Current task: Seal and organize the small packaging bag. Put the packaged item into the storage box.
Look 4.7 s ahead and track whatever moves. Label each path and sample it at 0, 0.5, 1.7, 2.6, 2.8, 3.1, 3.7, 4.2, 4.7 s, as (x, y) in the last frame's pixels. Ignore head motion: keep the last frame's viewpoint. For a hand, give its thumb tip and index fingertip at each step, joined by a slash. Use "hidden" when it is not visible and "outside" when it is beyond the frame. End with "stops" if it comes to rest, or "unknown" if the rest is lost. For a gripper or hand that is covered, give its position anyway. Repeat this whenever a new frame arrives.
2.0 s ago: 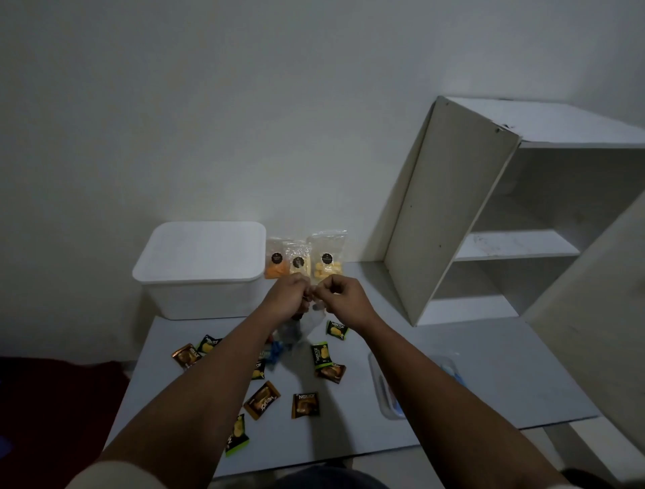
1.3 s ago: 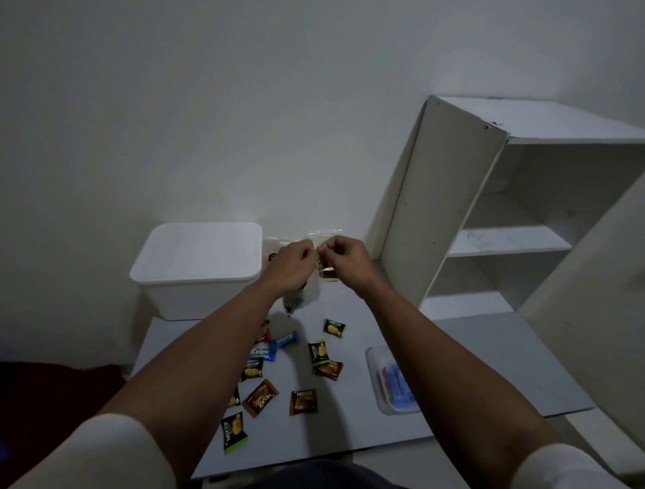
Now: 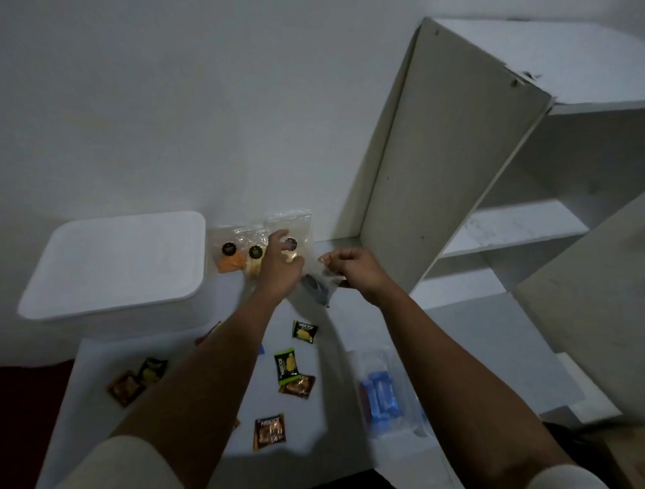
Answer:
clear zip bag of dark snacks: (319, 284) (335, 252) (332, 238) stops
small zip bag of pale yellow sticks: (255, 257) (255, 257) (258, 239) (256, 252) stops
white storage box lid: (117, 262) (117, 262) (117, 262) (124, 258) (102, 246) (159, 227) (323, 299) (324, 302) (315, 300)
left hand: (299, 259)/(293, 236) (324, 248)/(327, 250) (269, 240)/(272, 242) (18, 290)/(25, 293) outside (50, 261)/(53, 259) (283, 306)/(267, 302) (303, 334)/(284, 362) (328, 359)/(314, 344)
right hand: (328, 265)/(321, 265) (334, 257)/(343, 247) (315, 261)/(309, 258) (181, 262)/(192, 256) (173, 251)/(181, 247) (241, 241)/(245, 235) (384, 313)/(381, 312) (380, 300)/(379, 298) (363, 304)/(369, 303)

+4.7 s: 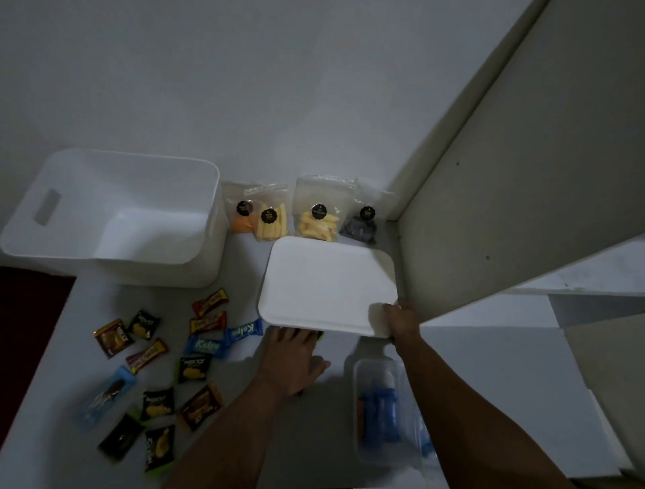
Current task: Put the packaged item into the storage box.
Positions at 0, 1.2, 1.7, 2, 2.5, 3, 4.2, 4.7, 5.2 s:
clear zip bag of dark snacks: (364, 220) (364, 220) (364, 220) (364, 220) (364, 220) (364, 220) (363, 220) (364, 225) (305, 142)
clear zip bag of orange snacks: (243, 214) (241, 202) (252, 188) (174, 149) (97, 201) (105, 200) (94, 217) stops
small zip bag of pale yellow sticks: (270, 220) (268, 206) (276, 188) (228, 143) (135, 193) (139, 207) (135, 211) stops
larger zip bag of yellow snacks: (319, 216) (319, 216) (319, 216) (319, 216) (319, 216) (319, 216) (322, 214) (330, 224) (263, 150)
left hand: (329, 364)/(317, 340) (252, 204)/(229, 192) (242, 185)/(248, 196) (142, 147)/(155, 147) (65, 195)/(76, 193) (109, 195)/(92, 208) (303, 204)/(277, 189) (308, 205)/(313, 209) (209, 131)/(213, 134)
right hand: (383, 307)/(389, 305) (256, 209)/(276, 211) (274, 187)/(289, 204) (225, 142)/(246, 151) (147, 201)/(153, 195) (149, 212)/(156, 207) (364, 225)/(383, 223) (372, 215)/(368, 223) (304, 140)/(300, 148)

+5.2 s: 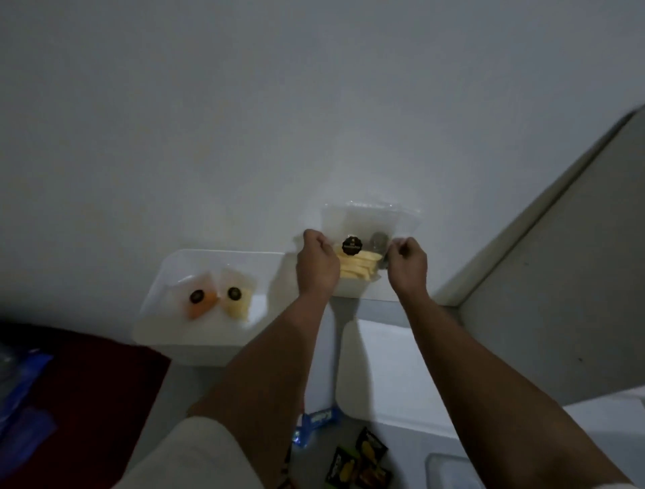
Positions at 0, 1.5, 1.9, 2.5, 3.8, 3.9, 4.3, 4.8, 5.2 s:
clear zip bag of dark snacks: (385, 243) (256, 302) (261, 311) (261, 311) (261, 311) (261, 311) hidden hidden hidden
larger zip bag of yellow snacks: (353, 251) (228, 317) (218, 312) stops
clear tub of dark blue packets: (450, 473) (450, 473) (450, 473) outside outside (418, 441) (285, 321) (264, 337) (272, 346)
clear tub of light blue packets: hidden outside outside outside outside (464, 460) (280, 320) (242, 303) (245, 307)
left hand: (322, 242)/(325, 243) (203, 279)/(190, 278) (346, 342)/(350, 343) outside outside (447, 442)/(426, 445) (266, 282)/(261, 301) (231, 302)/(228, 313) (240, 315)/(236, 320)
right hand: (393, 247)/(390, 253) (263, 287)/(272, 280) (414, 382)/(408, 379) outside (493, 475)/(484, 456) (462, 421)/(455, 406) (301, 279)/(322, 261) (230, 298)/(269, 286) (235, 324)/(279, 275)

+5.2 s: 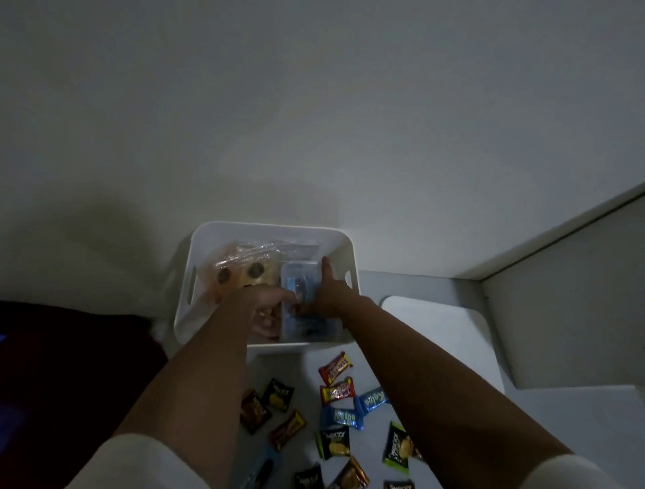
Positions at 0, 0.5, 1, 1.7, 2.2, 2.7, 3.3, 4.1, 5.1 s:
bunch of black, brown and light blue snack packets: (310, 477) (310, 477) (310, 477) outside (320, 472) (332, 459) (331, 466) (243, 272) (231, 315)
bunch of green-black and brown snack packets: (400, 448) (400, 448) (400, 448) (389, 462) (374, 450) (372, 451) (398, 431) (293, 262) (262, 320)
left hand: (301, 305)/(286, 307) (298, 302)/(282, 307) (318, 300)/(316, 308) outside/(303, 479) outside/(341, 474) outside/(347, 473) outside/(347, 482) (263, 303)/(245, 304) (303, 458)/(264, 396)
right hand: (290, 313)/(329, 254) (294, 310)/(324, 255) (405, 301)/(403, 297) outside/(409, 445) outside/(370, 462) (377, 486)/(382, 463) (408, 461)/(409, 451) (292, 288)/(295, 282) (396, 400)/(395, 387)

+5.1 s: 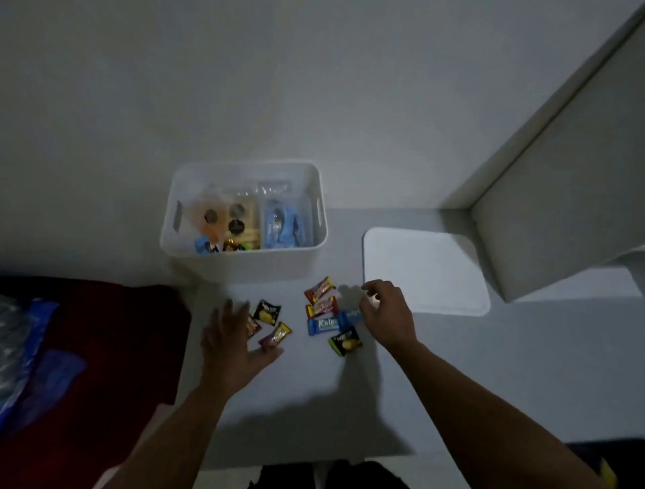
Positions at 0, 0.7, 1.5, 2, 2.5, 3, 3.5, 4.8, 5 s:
white storage box lid: (425, 270) (425, 270) (425, 270) (425, 270) (425, 270) (425, 270) (425, 270) (352, 181) (266, 187)
bunch of brown, black and red snack packets: (264, 324) (281, 327) (289, 334) (285, 313) (182, 192) (216, 238) (216, 238) (216, 238) hidden
bunch of blue Kalpa and red snack packets: (328, 317) (317, 315) (319, 326) (333, 306) (230, 192) (233, 219) (236, 242) (236, 242) hidden
left hand: (281, 348)/(247, 304) (294, 336)/(286, 323) (291, 335)/(292, 331) (295, 316)/(290, 312) (183, 192)/(177, 192) (263, 207)/(268, 223) (405, 269)/(385, 256) (281, 172)/(283, 178) (187, 185)/(190, 184)
right hand: (365, 300)/(364, 290) (311, 336)/(310, 303) (316, 335)/(321, 320) (324, 323)/(334, 321) (212, 210)/(227, 200) (315, 207)/(316, 200) (481, 286)/(482, 282) (425, 191)/(420, 207) (342, 193)/(342, 196)

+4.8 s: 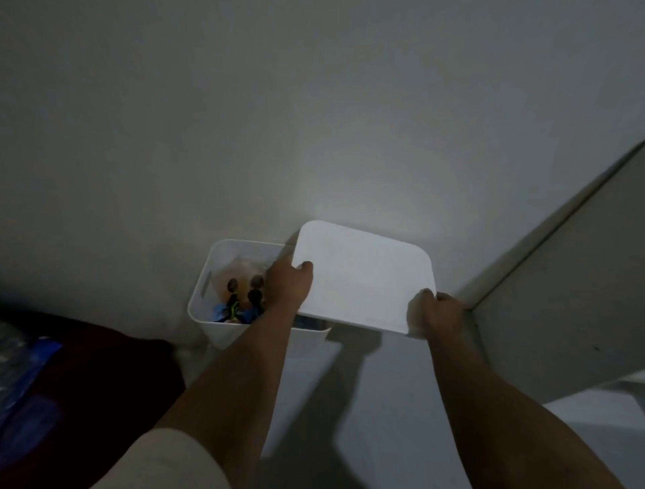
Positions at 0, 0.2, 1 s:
white storage box lid: (363, 277) (289, 272) (271, 282)
left hand: (305, 263)/(304, 267) (226, 264)/(227, 262) (204, 279)/(205, 269)
right hand: (426, 294)/(422, 307) (353, 285)/(353, 287) (334, 293)/(339, 290)

